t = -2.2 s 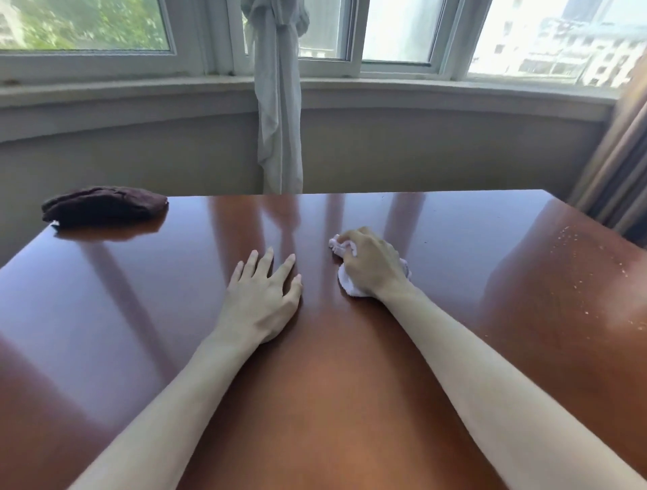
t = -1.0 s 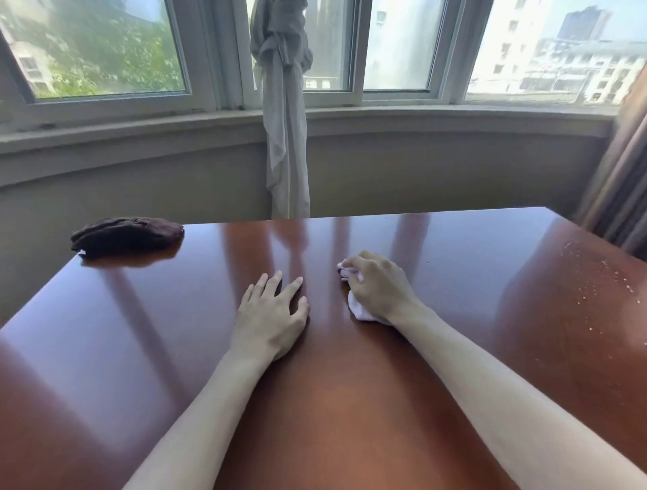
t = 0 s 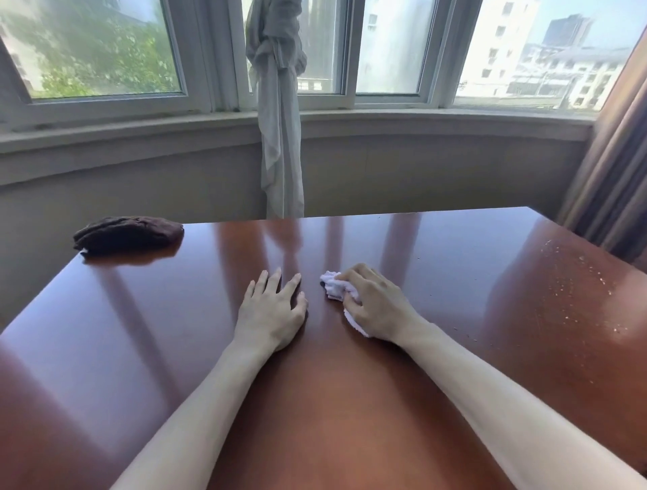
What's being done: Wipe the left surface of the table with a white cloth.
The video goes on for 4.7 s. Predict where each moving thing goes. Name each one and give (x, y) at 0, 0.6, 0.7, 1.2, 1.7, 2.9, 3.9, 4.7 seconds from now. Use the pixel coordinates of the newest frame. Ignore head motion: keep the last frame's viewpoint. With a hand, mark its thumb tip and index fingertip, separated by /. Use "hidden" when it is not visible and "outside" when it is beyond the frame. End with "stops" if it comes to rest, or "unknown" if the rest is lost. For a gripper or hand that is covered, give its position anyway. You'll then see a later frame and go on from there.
white cloth: (349, 297) (311, 230) (298, 240) (374, 233) (356, 285) (384, 289) (384, 238) (397, 231)
left hand: (301, 294)/(298, 272) (300, 285)/(297, 261) (300, 285)/(297, 263) (301, 286)/(298, 264) (300, 289)/(297, 272) (346, 279)/(336, 259) stops
right hand: (349, 295)/(336, 281) (310, 217)/(304, 217) (295, 232)/(284, 229) (367, 226)/(360, 219) (352, 280)/(331, 269) (383, 282)/(363, 274) (382, 230)/(369, 232) (392, 221)/(382, 223)

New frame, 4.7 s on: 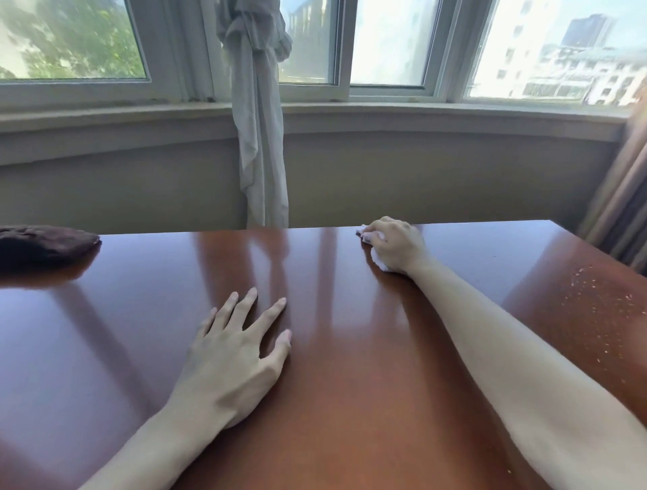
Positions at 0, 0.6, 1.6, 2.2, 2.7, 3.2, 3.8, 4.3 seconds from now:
white cloth: (378, 250) (382, 369) outside outside outside outside (455, 418) (392, 239)
left hand: (286, 330)/(283, 292) (278, 329)/(277, 295) outside outside outside outside (327, 353)/(312, 325) (340, 315)/(330, 277)
right hand: (371, 237)/(360, 239) (376, 351)/(348, 339) outside/(356, 463) outside outside outside (461, 378)/(448, 359) (397, 220)/(393, 224)

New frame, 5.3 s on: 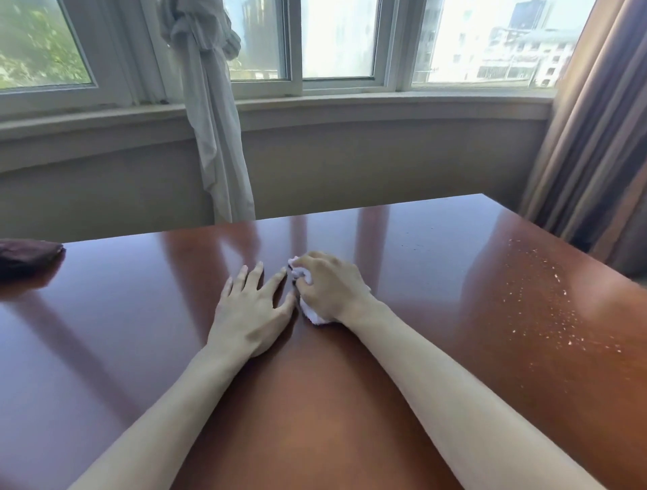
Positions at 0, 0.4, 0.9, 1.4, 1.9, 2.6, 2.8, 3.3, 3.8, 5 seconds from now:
white cloth: (308, 293) (354, 218) (373, 360) (342, 280) (364, 220) (397, 373) (382, 302) (370, 215) (383, 353) (334, 300)
right hand: (300, 276)/(292, 264) (353, 206)/(349, 207) (369, 342)/(347, 321) (340, 264)/(325, 255) (363, 209)/(359, 211) (395, 353)/(374, 338) (382, 287)/(366, 277) (371, 208)/(364, 209) (380, 335)/(349, 318) (329, 282)/(309, 278)

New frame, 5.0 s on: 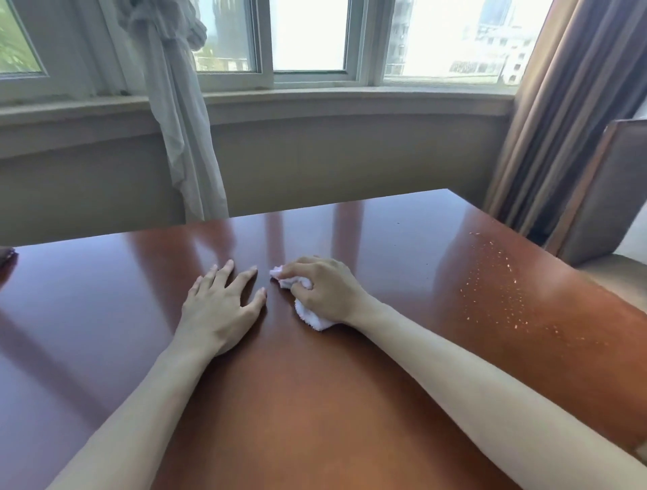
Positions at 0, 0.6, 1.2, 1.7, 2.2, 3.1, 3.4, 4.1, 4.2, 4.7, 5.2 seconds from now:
white cloth: (304, 299) (343, 242) (282, 299) (261, 367) (213, 271) outside outside (437, 475) (448, 457) outside outside
left hand: (262, 289)/(254, 266) (262, 289)/(255, 264) (232, 272)/(228, 257) (154, 373)/(162, 340) (148, 383)/(148, 331) outside/(293, 440) outside/(295, 468) outside/(295, 483) outside/(292, 484) outside/(295, 486) outside/(298, 487)
right hand: (299, 282)/(280, 278) (338, 229)/(329, 227) (273, 283)/(260, 274) (252, 346)/(237, 329) (207, 254)/(201, 249) (435, 477)/(400, 438) (371, 471)/(346, 432) (436, 434)/(413, 415) (455, 427)/(432, 398) outside/(377, 459) outside/(384, 482)

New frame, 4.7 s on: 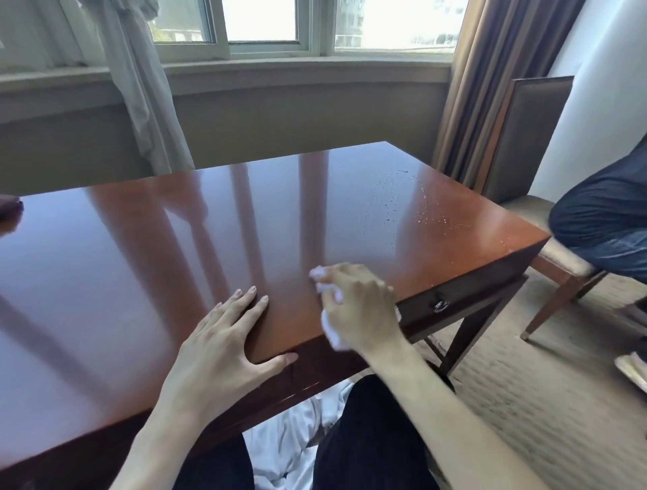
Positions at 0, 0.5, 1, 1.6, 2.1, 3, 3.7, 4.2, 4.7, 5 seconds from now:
white cloth: (334, 311) (339, 315) (336, 275) (322, 213) (318, 209) (321, 200) (319, 179) (332, 232) (276, 170) (326, 158)
left hand: (296, 355)/(267, 286) (297, 355)/(269, 288) (296, 333)/(271, 280) (290, 228)/(286, 210) (288, 228)/(283, 211) (290, 200)/(285, 184) (288, 199)/(282, 185) (287, 203)/(281, 189) (287, 196)/(282, 184) (286, 194)/(282, 181)
right hand: (332, 288)/(316, 278) (333, 294)/(321, 290) (334, 257)/(318, 248) (321, 200)/(311, 194) (316, 195)/(307, 192) (321, 188)/(313, 185) (319, 169)/(311, 169) (330, 218)/(319, 212) (273, 161)/(265, 163) (326, 150)/(323, 152)

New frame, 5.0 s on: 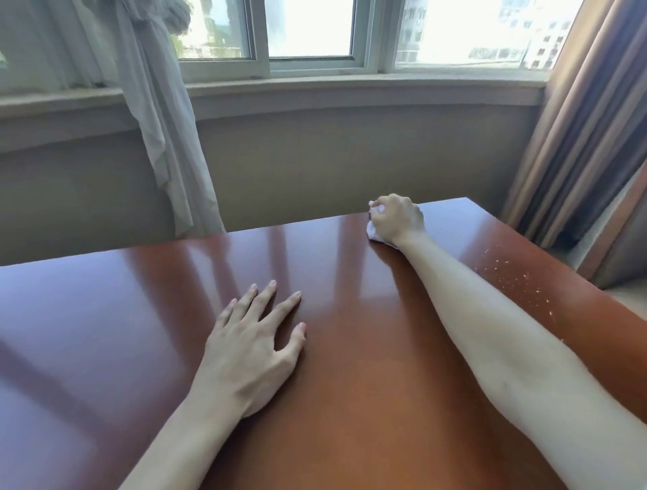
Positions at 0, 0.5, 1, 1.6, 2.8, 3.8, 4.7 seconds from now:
white cloth: (376, 224) (390, 398) (394, 286) (396, 253) (338, 225) (415, 380) (415, 370)
left hand: (302, 325)/(300, 286) (299, 331)/(295, 297) (346, 324)/(343, 290) (348, 318)/(344, 283) (350, 322)/(338, 278) (345, 328)/(333, 292) (345, 324)/(331, 291)
right hand: (379, 214)/(373, 213) (393, 376)/(375, 351) (399, 265)/(400, 256) (400, 234)/(391, 231) (328, 217)/(322, 217) (416, 363)/(396, 338) (417, 354)/(395, 335)

